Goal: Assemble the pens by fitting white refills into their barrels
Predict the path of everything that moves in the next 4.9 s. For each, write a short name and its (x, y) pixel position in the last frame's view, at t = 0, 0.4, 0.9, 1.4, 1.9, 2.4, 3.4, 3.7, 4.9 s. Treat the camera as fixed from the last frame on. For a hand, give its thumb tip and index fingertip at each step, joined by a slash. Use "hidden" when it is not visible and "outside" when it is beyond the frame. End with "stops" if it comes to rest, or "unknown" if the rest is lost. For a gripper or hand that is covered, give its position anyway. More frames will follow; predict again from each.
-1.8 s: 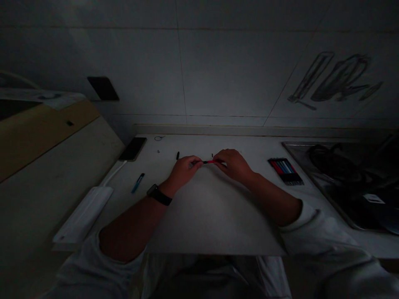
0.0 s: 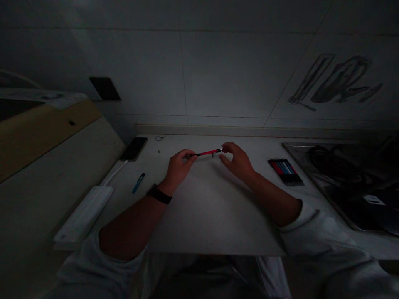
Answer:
red and black pen: (206, 153) (205, 150) (206, 151) (209, 156) (209, 156) (209, 155) (209, 156) (212, 160) (234, 153)
left hand: (196, 157)/(195, 156) (194, 155)/(193, 154) (195, 156)/(193, 155) (199, 161)/(197, 156) (198, 160)/(197, 158) (199, 161)/(198, 157) (197, 159)/(197, 159) (205, 170)/(204, 167) (202, 164)/(204, 162)
right hand: (219, 156)/(219, 148) (221, 156)/(217, 148) (220, 154)/(219, 148) (220, 156)/(218, 154) (221, 154)/(219, 153) (222, 154)/(220, 152) (221, 155)/(220, 153) (220, 152)/(221, 151) (234, 140)/(236, 135)

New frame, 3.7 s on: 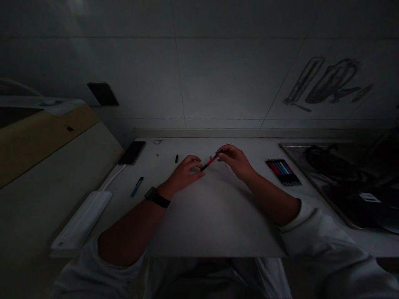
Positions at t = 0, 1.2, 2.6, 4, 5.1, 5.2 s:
red and black pen: (210, 162) (231, 155) (239, 150) (271, 170) stops
right hand: (218, 155)/(219, 153) (231, 142)/(233, 137) (239, 137)/(241, 131) (265, 163)/(264, 160) (263, 149)/(262, 146) (258, 145)/(257, 142)

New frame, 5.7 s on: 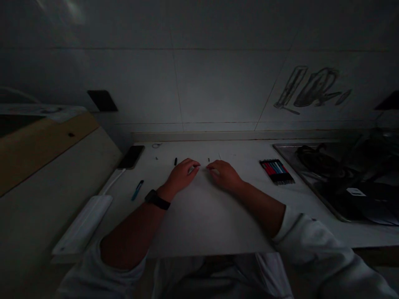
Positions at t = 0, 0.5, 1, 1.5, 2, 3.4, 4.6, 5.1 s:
blue pen barrel: (138, 190) (141, 188) (145, 187) (206, 173) (205, 172) (204, 169) (209, 165) (215, 169)
left hand: (198, 168)/(200, 167) (168, 156)/(168, 151) (137, 194)/(135, 196) (200, 173)/(204, 171) (206, 173)/(205, 171) (206, 173)/(207, 166) (204, 170)/(199, 155) (192, 162)/(186, 149)
right hand: (211, 171)/(206, 169) (210, 178)/(206, 178) (209, 178)/(206, 178) (208, 178)/(205, 173) (221, 162)/(219, 160) (211, 168)/(211, 169) (215, 165)/(214, 164) (217, 164)/(216, 162)

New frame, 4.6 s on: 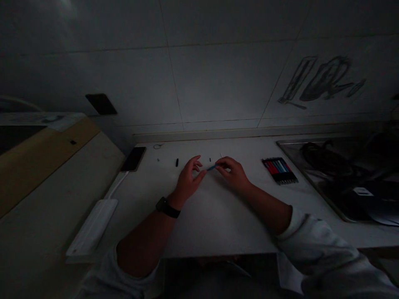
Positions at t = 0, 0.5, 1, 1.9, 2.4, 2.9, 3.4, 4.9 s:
blue pen barrel: (210, 168) (217, 171) (217, 175) (217, 190) stops
black pen grip section: (177, 162) (177, 162) (177, 162) (177, 162) (177, 162) (177, 163) (201, 157) (206, 167)
small metal pen tip: (158, 159) (158, 159) (158, 159) (164, 156) (167, 154) (166, 153) (185, 159) (201, 167)
left hand: (205, 171)/(200, 157) (193, 163)/(187, 151) (184, 159)/(176, 148) (159, 162)/(159, 158) (166, 154)/(167, 153) (166, 153)/(166, 152) (185, 158)/(185, 158) (201, 169)/(200, 168)
right hand: (216, 167)/(216, 165) (218, 165)/(218, 163) (216, 169)/(216, 167) (215, 177)/(212, 177) (200, 173)/(195, 171) (179, 162)/(178, 163) (203, 161)/(201, 158) (212, 168)/(210, 166)

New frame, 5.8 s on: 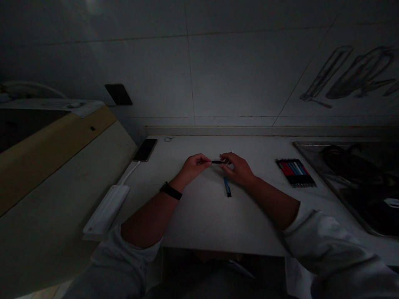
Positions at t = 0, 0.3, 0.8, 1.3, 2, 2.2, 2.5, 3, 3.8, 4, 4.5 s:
black pen grip section: (216, 162) (216, 162) (217, 162) (217, 162) (213, 163) (208, 157) (208, 158) (212, 161) (213, 161) (213, 161) (210, 157)
right hand: (221, 166)/(219, 160) (222, 165)/(220, 163) (222, 166)/(220, 162) (221, 167)/(220, 161) (221, 165)/(218, 160) (227, 154)/(223, 151) (222, 156)/(218, 156) (222, 155)/(220, 154) (216, 158)/(219, 157) (216, 159)/(216, 158) (237, 149)/(232, 148)

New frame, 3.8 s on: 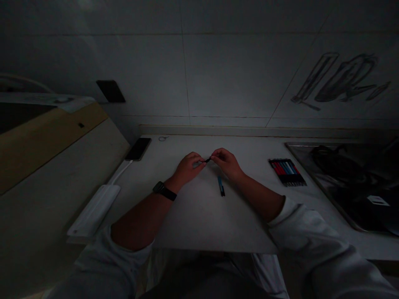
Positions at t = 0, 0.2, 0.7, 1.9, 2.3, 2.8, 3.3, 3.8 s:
white pen refill: hidden hidden (229, 156) (213, 153) stops
left hand: (205, 163)/(205, 163) (205, 162)/(205, 162) (203, 158)/(204, 159) (201, 158)/(200, 156) (202, 159)/(201, 157) (204, 161)/(204, 159) stops
right hand: (211, 157)/(213, 156) (210, 158)/(211, 157) (231, 149)/(226, 148) (220, 153)/(218, 154) (220, 154)/(217, 155) (217, 157)/(214, 158) (215, 159)/(212, 151) (218, 154)/(217, 155)

